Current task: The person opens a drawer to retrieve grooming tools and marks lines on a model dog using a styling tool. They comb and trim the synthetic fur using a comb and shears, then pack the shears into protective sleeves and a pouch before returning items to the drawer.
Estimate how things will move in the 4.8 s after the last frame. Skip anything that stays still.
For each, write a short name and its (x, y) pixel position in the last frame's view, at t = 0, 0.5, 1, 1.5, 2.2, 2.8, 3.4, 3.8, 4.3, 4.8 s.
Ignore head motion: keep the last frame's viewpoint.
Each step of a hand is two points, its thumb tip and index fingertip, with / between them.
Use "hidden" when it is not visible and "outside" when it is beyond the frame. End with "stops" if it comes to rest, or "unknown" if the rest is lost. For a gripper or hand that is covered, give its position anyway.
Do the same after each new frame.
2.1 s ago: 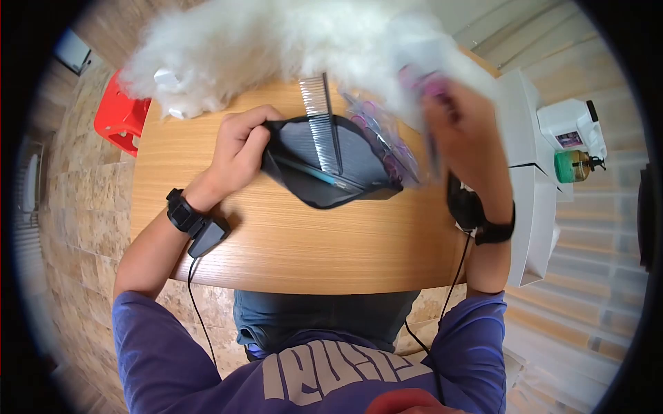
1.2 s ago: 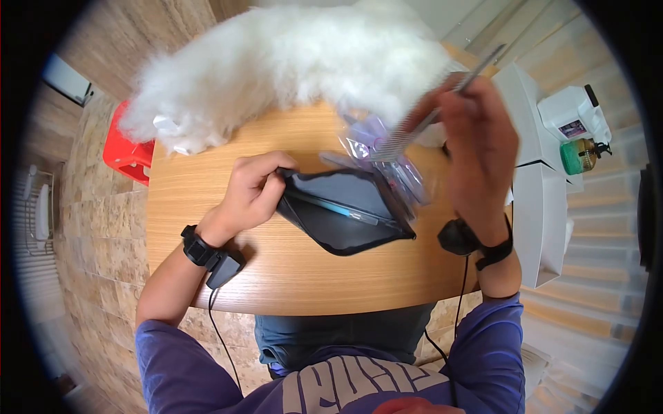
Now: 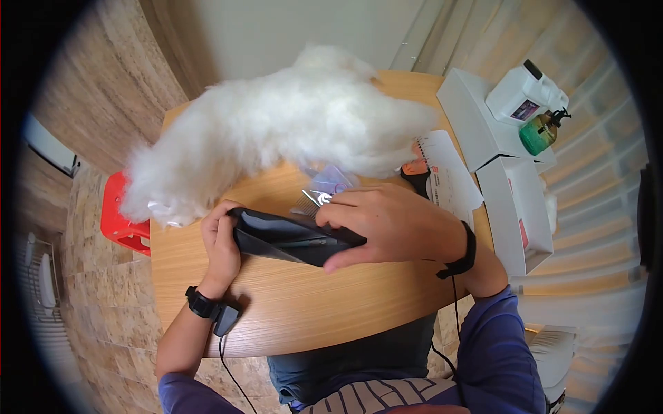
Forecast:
black zip pouch: (295, 238) (292, 214) (303, 193) (303, 193) (456, 236) (471, 247) (283, 244) (306, 263) (295, 254) (261, 215)
left hand: (230, 214)/(244, 215) (217, 214)/(242, 199) (250, 208)/(254, 202) (232, 199)/(253, 196) (441, 395)/outside (477, 393)/outside (276, 239)/(277, 234) (279, 240)/(278, 242) (219, 200)/(230, 211) (247, 231)/(265, 227)
right hand: (333, 265)/(334, 226) (340, 213)/(347, 201) (355, 177)/(359, 167) (363, 171)/(359, 166) (505, 360)/(465, 413) (510, 378)/outside (304, 254)/(279, 237) (313, 250)/(307, 240) (349, 251)/(352, 243) (341, 256)/(350, 246)

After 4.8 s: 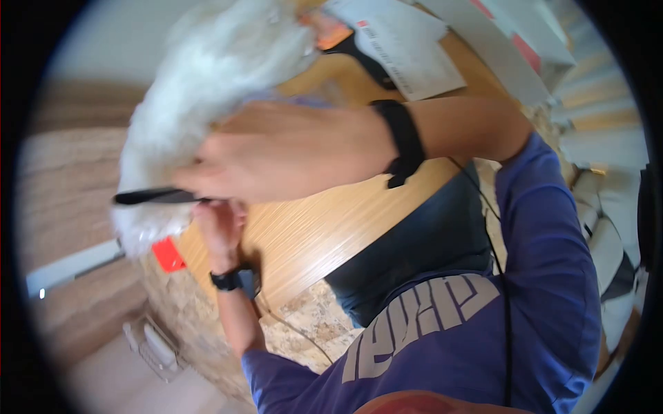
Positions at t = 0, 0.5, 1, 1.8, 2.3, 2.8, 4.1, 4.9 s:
black zip pouch: (176, 196) (197, 208) (227, 200) (195, 199) (227, 228) (243, 195) (225, 193) (392, 4)
blue pen-shaped styling tool: hidden hidden hidden (182, 169) (131, 102) hidden (206, 165) outside
left hand: (198, 206)/(218, 189) (221, 189)/(218, 178) (235, 207)/(229, 191) (185, 201)/(220, 175) (176, 194)/(196, 190) (212, 182)/(213, 181) (189, 205)/(181, 196) (241, 195)/(242, 191)
right hand: (237, 188)/(239, 172) (232, 187)/(209, 173) (246, 167)/(234, 164) (237, 176)/(231, 160) (172, 110)/(199, 109) (184, 116)/(197, 104) (221, 196)/(211, 162) outside

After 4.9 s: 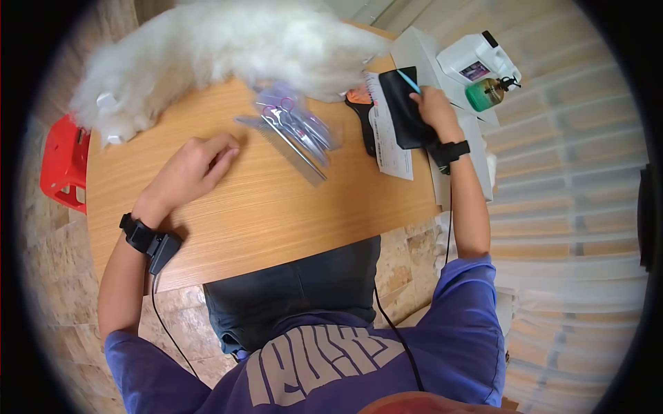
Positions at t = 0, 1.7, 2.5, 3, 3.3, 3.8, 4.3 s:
blue pen-shaped styling tool: (411, 84) (371, 70) (473, 202) (465, 157) (477, 138) (475, 141) (485, 198)
white drawer with pink pads: (471, 160) (471, 160) (466, 156) (462, 135) (454, 116) (448, 115) (448, 115)
white drawer with small white items: hidden hidden (495, 130) (495, 130) (495, 130) (484, 130) (485, 159)
right hand: (414, 94)/(423, 98) (379, 70)/(384, 69) (456, 195)/(484, 199) (450, 161)/(477, 158) (458, 136)/(462, 128) (485, 134)/(475, 139) (492, 190)/(482, 194)

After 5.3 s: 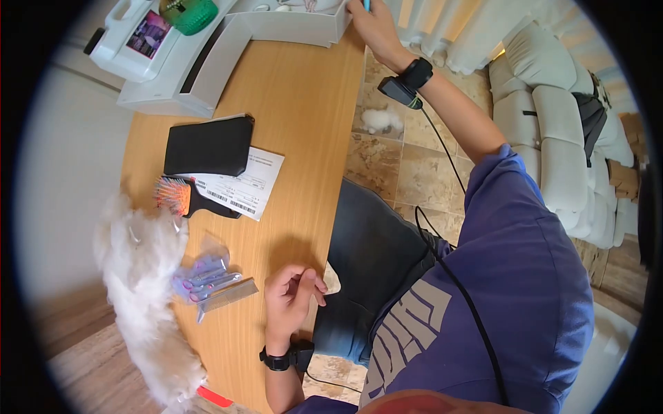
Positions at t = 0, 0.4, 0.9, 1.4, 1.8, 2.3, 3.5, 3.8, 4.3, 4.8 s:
blue pen-shaped styling tool: (367, 5) (354, 17) (383, 119) (378, 131) (393, 136) (420, 15) (101, 242) (100, 249) (100, 260) (86, 266)
white drawer with small white items: (295, 19) (268, 4) stops
loose tuft of white fur: (381, 121) (381, 121) (381, 121) (377, 121) (385, 121) outside (327, 36) stops
fluffy white model dog: (143, 295) (143, 295) (143, 295) (143, 295) (143, 295) (143, 295) (142, 309) (141, 312) (119, 309) (99, 320)
left hand: (312, 272)/(316, 277) (338, 221)/(335, 210) (361, 102)/(348, 56) (355, 97)/(343, 56) (357, 96)/(343, 56) (363, 102)/(343, 60) (163, 384)/(163, 372) (143, 379)/(152, 370) (150, 348)/(150, 346) (151, 342)/(141, 347)
right hand: outside (340, 9)/(335, 0) (383, 123)/(386, 125) (387, 135)/(386, 134) (390, 142)/(393, 131) (412, 11)/outside (109, 253)/(112, 237) (131, 272)/(125, 239) (128, 277)/(120, 255) (110, 288)/(76, 257)

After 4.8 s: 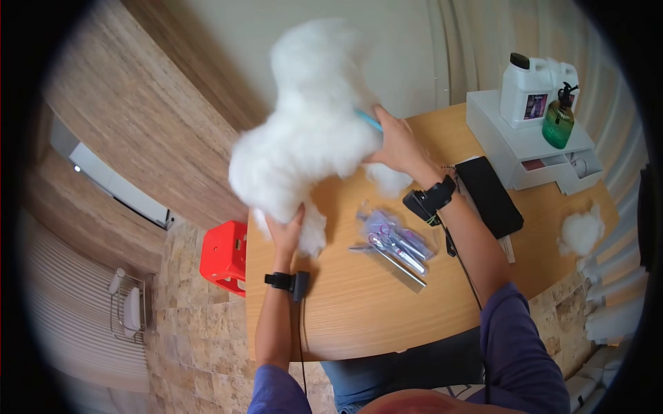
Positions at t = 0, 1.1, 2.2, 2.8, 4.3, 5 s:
blue pen-shaped styling tool: (370, 121) (424, 118) (349, 147) (375, 122) (325, 215) hidden
small clear tool cap: hidden hidden (336, 156) (365, 136) hidden (408, 331)
fluffy white model dog: (306, 140) (324, 171) (331, 175) (333, 172) (320, 149) (320, 149)
left hand: (302, 204)/(287, 192) (297, 233)/(279, 220) (304, 242)/(285, 223) (299, 241)/(278, 223) (320, 257)/(320, 255) (259, 190)/(254, 186)
right hand: (360, 153)/(372, 108) (420, 129)/(435, 123) (331, 158)/(328, 158) (359, 114)/(364, 121) (309, 227)/(318, 228) (405, 75)/(407, 88)

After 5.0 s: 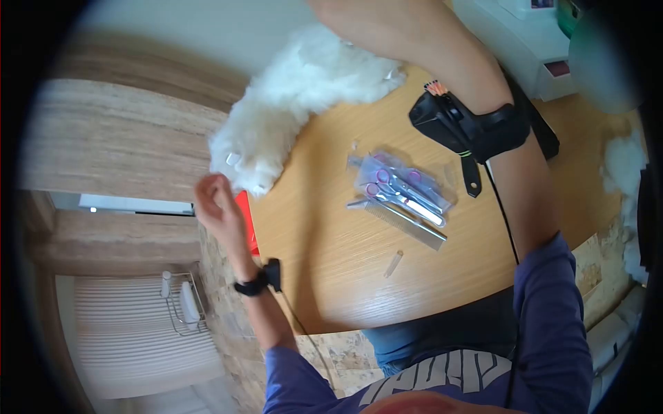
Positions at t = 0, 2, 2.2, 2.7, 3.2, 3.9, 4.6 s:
blue pen-shaped styling tool: hidden hidden hidden (277, 58) (304, 42) (283, 70) (294, 87)
fluffy white model dog: (295, 91) (337, 126) (343, 129) (359, 120) (368, 97) (360, 114) (345, 125)
left hand: (222, 178)/(217, 175) (303, 225)/(285, 208) (234, 198)/(222, 186) (255, 112)/(255, 126) (248, 118)/(246, 124) (243, 115)/(253, 127) (259, 122)/(254, 124)
right hand: outside (333, 33)/(340, 11) (332, 55)/(340, 39) (210, 53)/(228, 43) (267, 48)/(300, 70) (249, 50)/(267, 81) (255, 83)/(291, 99)

